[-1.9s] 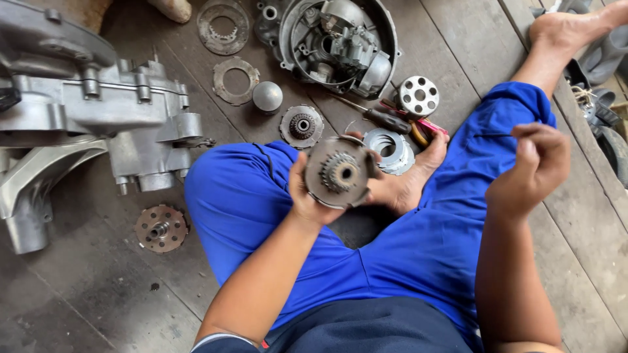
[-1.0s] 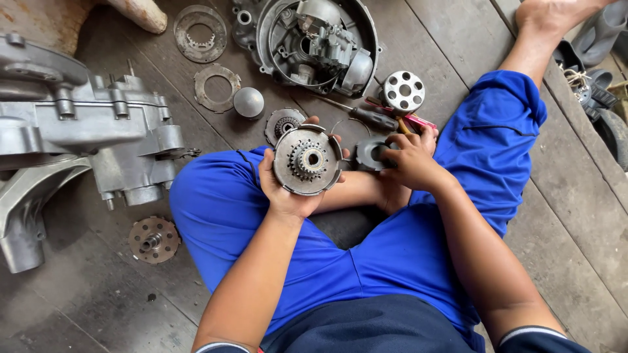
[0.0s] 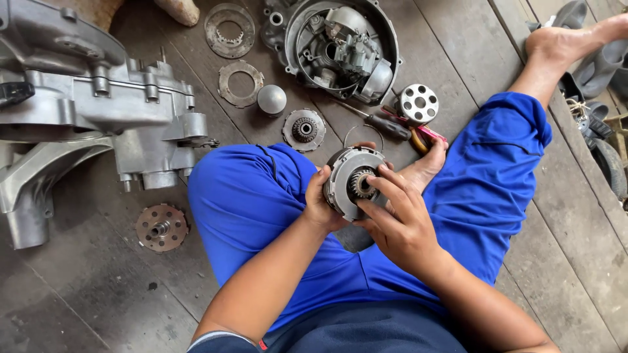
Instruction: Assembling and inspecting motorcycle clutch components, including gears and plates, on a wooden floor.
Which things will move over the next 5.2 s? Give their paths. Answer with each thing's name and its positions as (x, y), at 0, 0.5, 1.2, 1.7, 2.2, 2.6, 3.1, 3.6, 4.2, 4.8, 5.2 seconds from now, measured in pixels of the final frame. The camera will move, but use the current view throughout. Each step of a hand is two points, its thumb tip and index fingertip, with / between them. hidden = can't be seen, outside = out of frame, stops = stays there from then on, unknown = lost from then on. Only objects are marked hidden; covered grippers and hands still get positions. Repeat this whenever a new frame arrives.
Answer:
clutch basket with central gear: (357, 183) (362, 190) (367, 196) (359, 192) (363, 198) (364, 199) (395, 208) (376, 198) (359, 190) (366, 195) (367, 198)
tabbed steel clutch ring: (359, 183) (361, 190) (372, 198) (419, 187) (412, 175) (403, 159) stops
left hand: (323, 173)/(369, 146) (331, 174)/(367, 172) (338, 170)/(377, 167) (329, 167)/(381, 156) (336, 173)/(369, 174) (342, 171)/(386, 166) (419, 237)/(406, 177) (372, 191)/(379, 161) (330, 170)/(375, 155) (340, 187)/(382, 162) (344, 180)/(386, 163)
right hand: (351, 216)/(357, 202) (357, 235)/(358, 181) (371, 219)/(358, 179) (410, 214)/(413, 162) (355, 240)/(370, 162) (408, 263)/(433, 183) (434, 192)/(392, 184) (413, 199)/(391, 210) (402, 225)/(414, 180) (388, 190)/(395, 169) (390, 195)/(393, 178)

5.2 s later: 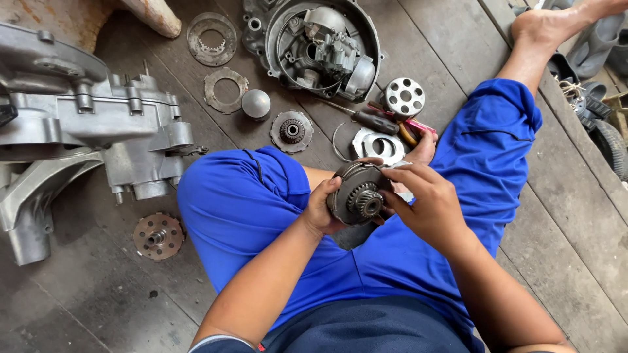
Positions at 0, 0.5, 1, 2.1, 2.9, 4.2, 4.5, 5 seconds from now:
clutch basket with central gear: (358, 193) (358, 191) (352, 190) (361, 195) (336, 179) (341, 181) (347, 188) (349, 192)
tabbed steel clutch ring: hidden (377, 201) (405, 199) hidden (396, 182) (404, 172) (346, 175) (354, 187)
tabbed steel clutch ring: (405, 180) (405, 180) (405, 180) (405, 180) (396, 183) (416, 175) (359, 194) (395, 215)
left hand: (334, 177)/(375, 158) (340, 181)/(374, 156) (323, 171)/(374, 153) (334, 181)/(380, 153) (305, 168)/(352, 138) (314, 164)/(354, 140) (315, 174)/(352, 155) (316, 177)/(371, 154)
right hand: (381, 189)/(382, 172) (389, 198)/(397, 186) (412, 189)/(416, 175) (370, 206)/(376, 184) (401, 210)/(403, 192) (429, 190)/(439, 189) (374, 208)/(366, 207) (391, 244)/(400, 216)

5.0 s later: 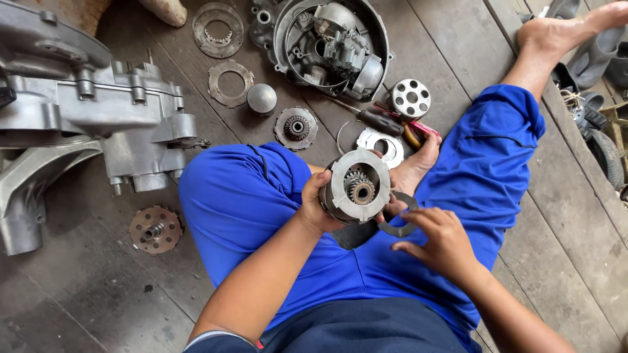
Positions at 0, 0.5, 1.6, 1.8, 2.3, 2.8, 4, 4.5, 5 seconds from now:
clutch basket with central gear: (354, 189) (359, 190) (347, 184) (333, 169) (344, 179) (350, 183) (353, 186) (368, 240) (372, 250)
tabbed steel clutch ring: (360, 184) (362, 191) (347, 184) (333, 169) (344, 179) hidden hidden hidden hidden
tabbed steel clutch ring: (397, 214) hidden (395, 210) (393, 209) (396, 201) (354, 184) (354, 186) (370, 239) (376, 251)
left hand: (322, 172)/(378, 151) (324, 169)/(361, 169) (308, 165)/(365, 142) (300, 161)/(352, 135) (309, 164)/(359, 140) (317, 176)/(362, 149) (317, 172)/(363, 166) (353, 228)/(380, 229) (363, 219)/(388, 227)
right hand: (393, 243)/(403, 216) (351, 228)/(358, 161) (401, 182)/(424, 133) (391, 224)/(391, 177) (372, 232)/(404, 177) (328, 220)/(361, 156) (344, 223)/(337, 170) (363, 276)/(364, 211) (389, 275)/(375, 219)

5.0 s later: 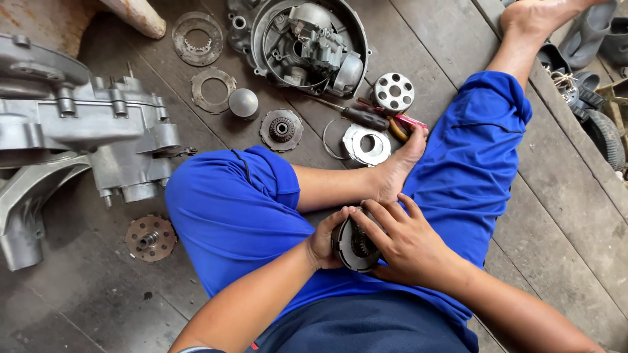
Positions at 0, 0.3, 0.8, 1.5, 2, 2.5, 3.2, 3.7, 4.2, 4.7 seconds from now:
clutch basket with central gear: (358, 240) (356, 239) (359, 234) (358, 227) (293, 176) (296, 173) (298, 173) (301, 173) (305, 175) (307, 171)
tabbed steel clutch ring: (359, 240) (356, 239) (360, 234) (357, 227) (292, 176) (295, 173) (297, 173) (300, 173) (304, 174) (306, 171)
tabbed steel clutch ring: hidden hidden hidden hidden (362, 140) (372, 185) (414, 164) (415, 154) (411, 155) (410, 154)
tabbed steel clutch ring: (367, 144) (367, 144) (367, 144) (367, 144) (362, 141) (372, 185) (420, 162) (422, 151) (424, 148) (427, 147)
left hand: (347, 210)/(372, 217) (338, 206)/(368, 212) (336, 198)/(368, 206) (332, 190)/(376, 196) (259, 160)/(317, 141) (252, 160)/(303, 136) (254, 160)/(306, 137) (258, 158)/(309, 137) (267, 161)/(313, 139) (276, 157)/(309, 144)
right hand: (373, 263)/(352, 208) (381, 262)/(350, 207) (388, 257)/(351, 200) (375, 265)/(362, 181) (362, 167)/(366, 149) (377, 212)/(381, 199) (434, 160)/(435, 160) (431, 144)/(436, 149) (429, 146)/(437, 147) (429, 145)/(441, 145)

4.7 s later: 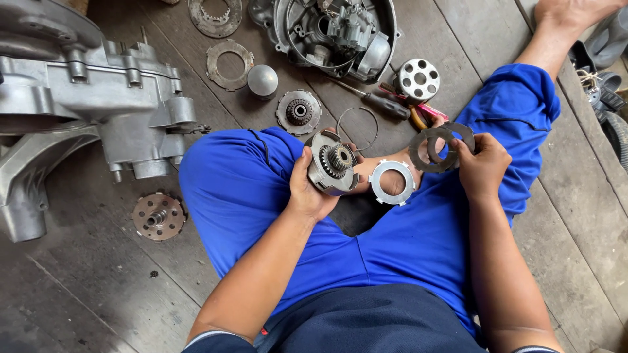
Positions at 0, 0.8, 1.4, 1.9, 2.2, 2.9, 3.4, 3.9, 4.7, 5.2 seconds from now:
clutch basket with central gear: (333, 163) (336, 166) (338, 165) (338, 167) (337, 166) (335, 167) (335, 167) (336, 168) (341, 177) (358, 192)
tabbed steel clutch ring: (333, 163) (336, 166) (338, 165) (338, 166) (337, 165) (335, 166) (336, 166) (336, 168) (340, 176) hidden
tabbed steel clutch ring: (433, 150) (434, 151) (433, 150) (442, 146) (453, 144) (422, 158) (417, 155) (434, 145) (361, 181) (360, 195)
tabbed steel clutch ring: (451, 145) (451, 146) (452, 145) (461, 141) (468, 141) (454, 135) (444, 130) stops
left hand: (302, 145)/(337, 134) (307, 145)/(343, 138) (308, 145)/(343, 140) (309, 146)/(346, 140) (308, 145)/(346, 139) (305, 145)/(345, 140) (305, 144)/(346, 140) (306, 148)/(344, 136) (313, 156)/(351, 142) (327, 172)/(358, 172)
right hand: (454, 143)/(466, 143) (453, 144)/(465, 144) (455, 143)/(466, 142) (464, 140)/(473, 137) (464, 140)/(477, 142) (452, 167)/(448, 165) (424, 185)/(423, 163) (459, 157)/(459, 151) (358, 211)/(358, 207) (347, 230)/(363, 185)

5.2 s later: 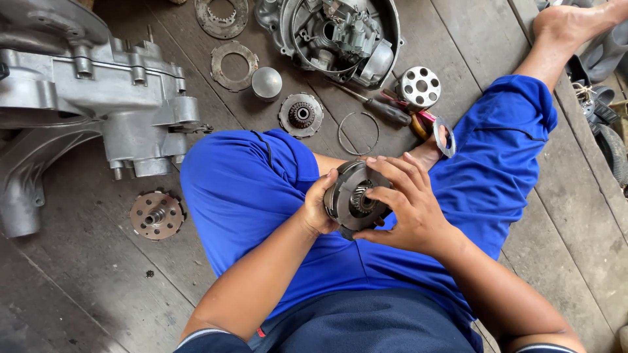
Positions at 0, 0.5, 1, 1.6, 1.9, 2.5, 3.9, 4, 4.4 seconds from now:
clutch basket with central gear: (357, 196) (357, 198) (344, 183) (339, 178) (342, 176) (348, 188) (354, 174) (353, 172) (354, 168)
tabbed steel clutch ring: (362, 198) (359, 199) (344, 183) (339, 178) (341, 176) hidden hidden hidden hidden
tabbed steel clutch ring: (394, 186) (394, 186) (394, 186) (387, 186) (397, 190) (346, 190) (357, 174) (355, 172) (356, 167)
left hand: (328, 175)/(358, 176) (328, 172)/(360, 173) (308, 160)/(364, 148) (298, 154)/(361, 140) (305, 155)/(358, 141) (315, 165)/(355, 163) (343, 159)/(344, 153) (340, 157)/(342, 149) (350, 163)/(341, 148)
right hand: (347, 233)/(366, 189) (342, 234)/(356, 167) (417, 167)/(457, 124) (391, 217)/(382, 165) (373, 241)/(403, 154) (331, 240)/(341, 153) (375, 173)/(370, 161) (379, 181)/(373, 154) (373, 178)/(374, 150)

